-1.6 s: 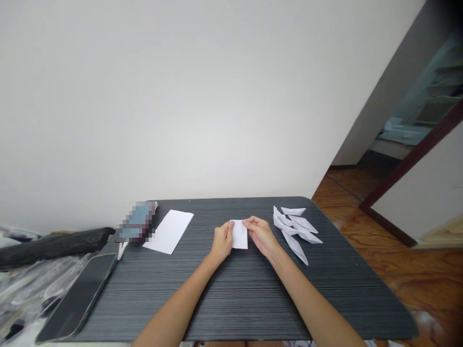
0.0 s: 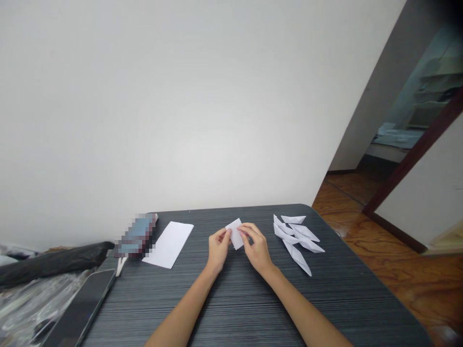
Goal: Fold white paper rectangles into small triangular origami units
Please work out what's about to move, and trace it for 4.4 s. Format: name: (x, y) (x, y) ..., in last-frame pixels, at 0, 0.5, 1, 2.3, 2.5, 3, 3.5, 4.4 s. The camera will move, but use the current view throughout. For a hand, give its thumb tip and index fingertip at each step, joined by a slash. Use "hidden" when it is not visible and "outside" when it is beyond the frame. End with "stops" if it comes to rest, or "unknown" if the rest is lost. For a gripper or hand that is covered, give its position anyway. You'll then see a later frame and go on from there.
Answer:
folded white paper: (235, 233) (243, 237) (252, 251) (243, 240) (246, 240) stops
left hand: (233, 230)/(237, 228) (230, 233)/(234, 229) (241, 247)/(247, 244) (236, 236)/(238, 238) (236, 238)/(239, 237) (236, 236)/(234, 232) (239, 238)/(242, 241) (240, 238)/(242, 245)
right hand: (242, 233)/(236, 228) (246, 229)/(244, 230) (246, 240)/(243, 243) (246, 235)/(247, 238) (249, 233)/(253, 237) stops

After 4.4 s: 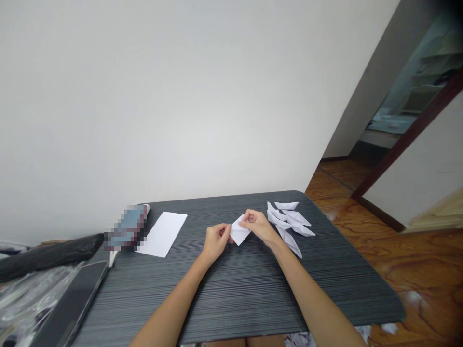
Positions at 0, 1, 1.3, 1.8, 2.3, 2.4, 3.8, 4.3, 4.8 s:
folded white paper: (240, 230) (239, 225) (233, 228) (238, 232) (241, 234) (242, 234) (236, 227) (237, 229) (230, 238)
left hand: (232, 226)/(235, 232) (225, 227)/(229, 210) (225, 230)/(232, 230) (225, 220)/(234, 237) (229, 225)/(232, 233) (230, 226)/(232, 236) (226, 224)/(233, 221) (227, 224)/(229, 223) (227, 223)/(225, 224)
right hand: (239, 223)/(246, 221) (243, 229)/(239, 221) (238, 225)/(234, 228) (237, 229)/(229, 227) (238, 230)/(232, 231) (238, 231)/(232, 232) (238, 219)/(233, 220) (232, 225)/(231, 221) (231, 228)/(233, 228)

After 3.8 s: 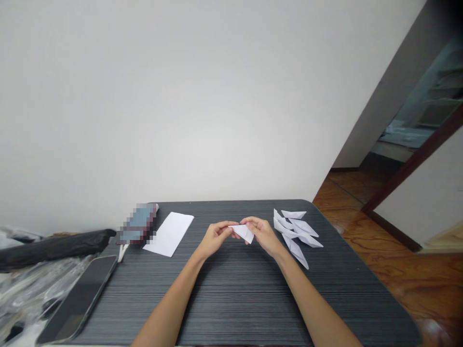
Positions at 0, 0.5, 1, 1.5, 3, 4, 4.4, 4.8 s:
folded white paper: (244, 232) (244, 234) (236, 242) (241, 240) (236, 234) (234, 233) (235, 234) (233, 243)
left hand: (234, 228)/(240, 226) (234, 228)/(236, 227) (234, 227)/(232, 228) (241, 247)/(242, 239) (229, 231)/(230, 235) (221, 231)/(224, 230) (226, 232)/(230, 231) (235, 240)/(230, 233)
right hand: (246, 224)/(240, 225) (240, 229)/(239, 226) (238, 232)/(240, 233) (243, 232)/(239, 233) (244, 230)/(243, 236) (252, 236)/(244, 239) (241, 232)/(242, 227) (235, 245)/(238, 236)

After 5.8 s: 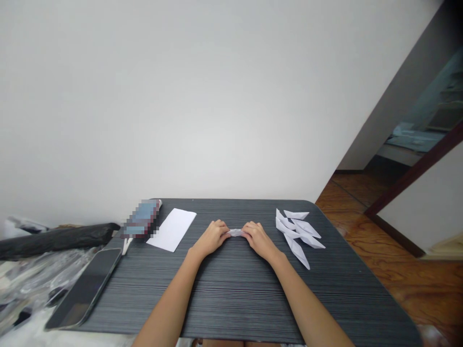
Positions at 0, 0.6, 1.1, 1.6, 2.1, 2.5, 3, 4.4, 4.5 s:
folded white paper: (236, 232) (235, 230) (235, 231) (235, 230) (237, 221) (236, 223) (235, 228) (239, 226) (239, 228)
left hand: (231, 234)/(231, 236) (226, 230)/(228, 226) (233, 243)/(236, 241) (224, 233)/(222, 235) (227, 223)/(230, 221) (227, 223)/(230, 227) (226, 226)/(228, 226) stops
right hand: (243, 233)/(241, 237) (246, 229)/(243, 226) (245, 238)/(237, 240) (240, 234)/(241, 229) (246, 223)/(243, 221) (245, 224)/(241, 224) (244, 228)/(239, 223) (254, 223)/(250, 221) (253, 225)/(251, 224)

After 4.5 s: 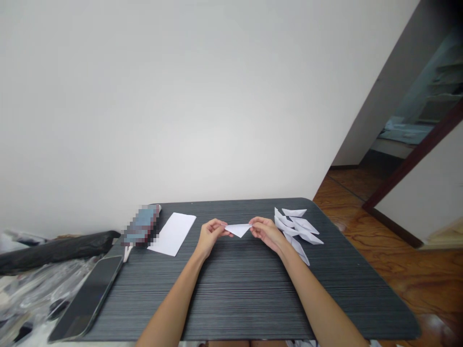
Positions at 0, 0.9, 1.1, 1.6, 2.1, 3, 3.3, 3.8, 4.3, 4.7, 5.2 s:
folded white paper: (239, 229) (243, 230) (239, 223) (236, 226) (235, 224) (235, 220) (238, 221) (240, 221) (239, 222) stops
left hand: (227, 226)/(227, 226) (231, 229)/(233, 228) (226, 225)/(228, 224) (225, 230)/(227, 233) (224, 229)/(226, 234) (233, 225)/(230, 232) (237, 230)/(234, 235) (238, 229)/(241, 227) (239, 229)/(238, 219) (236, 223)/(239, 217) (233, 222)/(237, 218)
right hand: (252, 226)/(250, 224) (252, 225)/(251, 222) (252, 222)/(249, 219) (249, 226)/(247, 229) (249, 226)/(246, 229) (249, 221)/(249, 218) (239, 224)/(237, 229) (240, 226)/(237, 228) (240, 224)/(237, 225) (240, 222)/(235, 219) (247, 224)/(236, 219)

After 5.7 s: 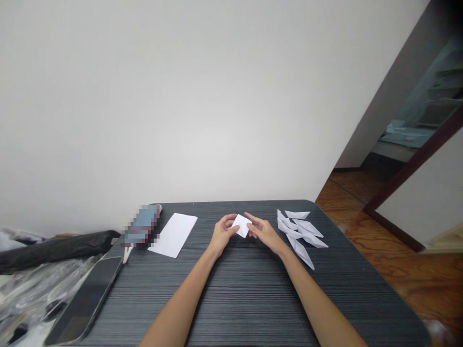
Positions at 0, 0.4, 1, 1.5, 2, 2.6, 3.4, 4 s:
folded white paper: (242, 226) (243, 228) (245, 229) (246, 231) (242, 230) (242, 233) stops
left hand: (241, 227)/(238, 216) (241, 226)/(243, 226) (242, 227)/(246, 227) (244, 228)/(248, 231) (240, 224)/(240, 230) (238, 232)/(240, 226) (238, 237)/(243, 233) (233, 231)/(234, 235)
right hand: (248, 226)/(243, 215) (247, 228)/(245, 229) (253, 223)/(246, 222) (251, 223)/(250, 226) (244, 229)/(245, 235) (248, 233)/(244, 221) (247, 235)/(245, 238) (248, 232)/(247, 237)

